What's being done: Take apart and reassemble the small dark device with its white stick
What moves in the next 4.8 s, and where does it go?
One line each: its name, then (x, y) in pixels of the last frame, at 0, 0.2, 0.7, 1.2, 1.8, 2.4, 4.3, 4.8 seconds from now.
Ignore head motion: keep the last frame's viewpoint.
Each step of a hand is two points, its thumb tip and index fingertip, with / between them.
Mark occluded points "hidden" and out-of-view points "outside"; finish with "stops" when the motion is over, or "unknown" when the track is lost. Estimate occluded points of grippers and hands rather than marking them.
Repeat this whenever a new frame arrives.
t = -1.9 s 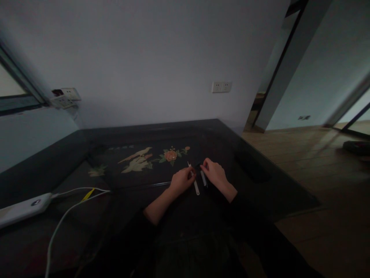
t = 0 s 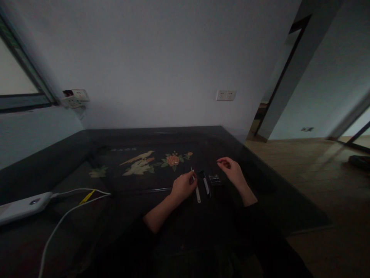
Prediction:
left hand: (196, 180)/(196, 179) (193, 174)/(195, 176) (179, 175)/(180, 165) (189, 180)/(193, 179) (185, 183)/(193, 192) (188, 184)/(193, 189) unknown
right hand: (217, 164)/(217, 163) (203, 163)/(201, 163) (165, 181)/(169, 165) (163, 199)/(160, 188) (166, 196)/(164, 193) (167, 193)/(165, 190) stops

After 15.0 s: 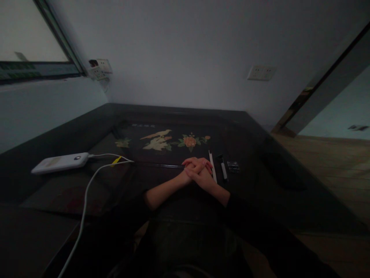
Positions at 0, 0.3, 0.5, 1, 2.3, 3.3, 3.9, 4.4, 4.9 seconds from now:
right hand: (186, 170)/(183, 165) (186, 170)/(183, 165) (186, 170)/(183, 165) (186, 170)/(183, 165) (186, 170)/(183, 165) (187, 170)/(183, 161) (187, 169)/(184, 159) (185, 167)/(183, 156) (195, 154)/(190, 153)

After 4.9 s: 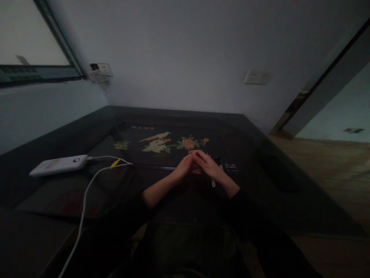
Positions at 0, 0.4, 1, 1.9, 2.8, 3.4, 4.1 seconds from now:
flat white stick: (211, 173) (211, 173) (210, 172) (193, 170) (177, 170) stops
slim dark device with pale strip: (220, 164) (220, 164) (220, 164) (220, 164) (221, 172) (200, 174) (189, 171)
left hand: (197, 153)/(202, 153) (193, 152)/(195, 155) (191, 153)/(194, 155) (192, 154)/(189, 160) (180, 155)/(176, 160) stops
right hand: (193, 156)/(189, 155) (201, 153)/(201, 154) (209, 164)/(208, 161) (194, 163)/(196, 163) (220, 166)/(219, 164) (199, 171)/(198, 170) (189, 167)/(189, 166)

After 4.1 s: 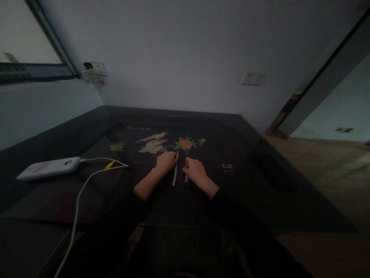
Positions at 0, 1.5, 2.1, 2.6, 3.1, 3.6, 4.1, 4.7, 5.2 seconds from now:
small clear plastic case: (228, 168) (206, 167) (200, 167) stops
left hand: (178, 156)/(175, 159) (185, 158)/(185, 155) (180, 151)/(181, 152) (169, 146)/(169, 153) (173, 148)/(172, 154) stops
right hand: (186, 168)/(186, 167) (204, 174)/(204, 165) (198, 175)/(198, 165) (215, 150)/(214, 157) (212, 152)/(212, 159) (210, 153)/(211, 160) stops

